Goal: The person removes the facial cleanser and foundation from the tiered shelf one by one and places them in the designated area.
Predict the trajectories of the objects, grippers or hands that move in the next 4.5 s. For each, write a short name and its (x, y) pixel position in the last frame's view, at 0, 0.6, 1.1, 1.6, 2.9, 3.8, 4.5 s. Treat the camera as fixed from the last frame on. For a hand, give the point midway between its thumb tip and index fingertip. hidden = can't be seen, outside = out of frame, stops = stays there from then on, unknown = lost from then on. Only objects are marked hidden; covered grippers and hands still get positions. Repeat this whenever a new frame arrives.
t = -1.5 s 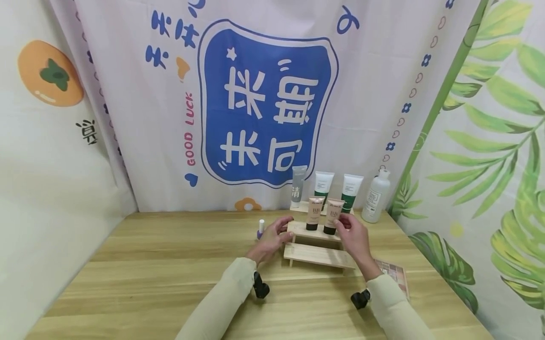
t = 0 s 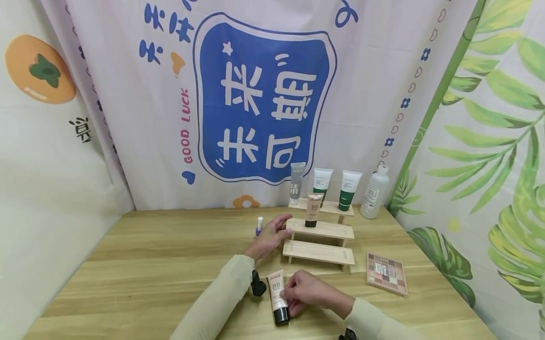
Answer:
beige BB cream tube: (313, 211) (313, 211) (313, 211) (313, 211) (314, 210) (298, 275) (292, 290)
right hand: (276, 299) (271, 295) (274, 293) (306, 230) (309, 214) (294, 283) (290, 298)

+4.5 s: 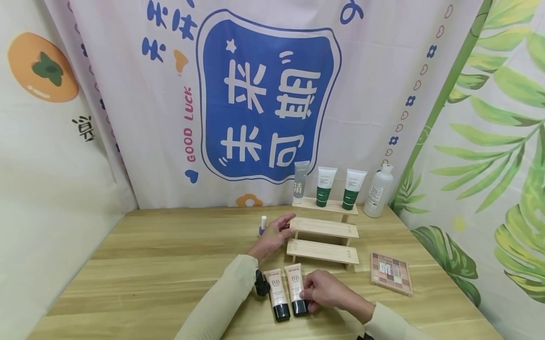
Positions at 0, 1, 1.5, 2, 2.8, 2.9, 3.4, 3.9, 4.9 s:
green and white cleanser tube: (353, 189) (353, 189) (353, 189) (352, 189) (334, 217) (328, 227) (320, 290) (321, 296) (318, 292)
right hand: (295, 297) (302, 267) (351, 201) (346, 191) (325, 222) (318, 231) (312, 284) (313, 294) (311, 289)

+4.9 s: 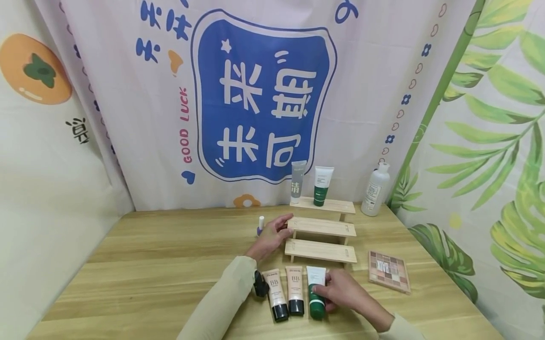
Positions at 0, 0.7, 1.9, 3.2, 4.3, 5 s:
green and white cleanser tube: (322, 186) (322, 186) (330, 185) (338, 297) stops
right hand: (309, 289) (336, 202) (321, 190) (333, 294) (332, 291) (340, 258)

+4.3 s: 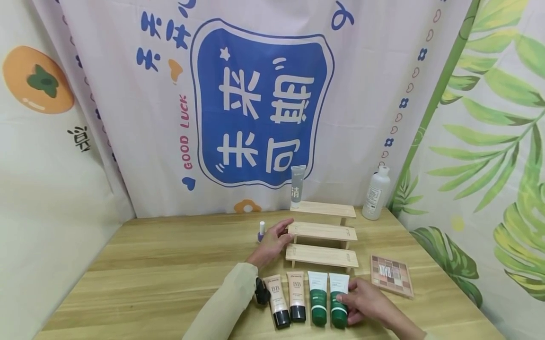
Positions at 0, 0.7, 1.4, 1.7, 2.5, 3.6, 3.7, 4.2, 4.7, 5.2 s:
translucent grey cleanser tube: (297, 186) (297, 186) (297, 186) (297, 186) (297, 186) (308, 202) (314, 210) (349, 273) (367, 307) (363, 310)
right hand: (333, 295) (340, 262) (312, 199) (300, 191) (288, 195) (297, 212) (302, 221) (339, 280) (359, 318) (356, 318)

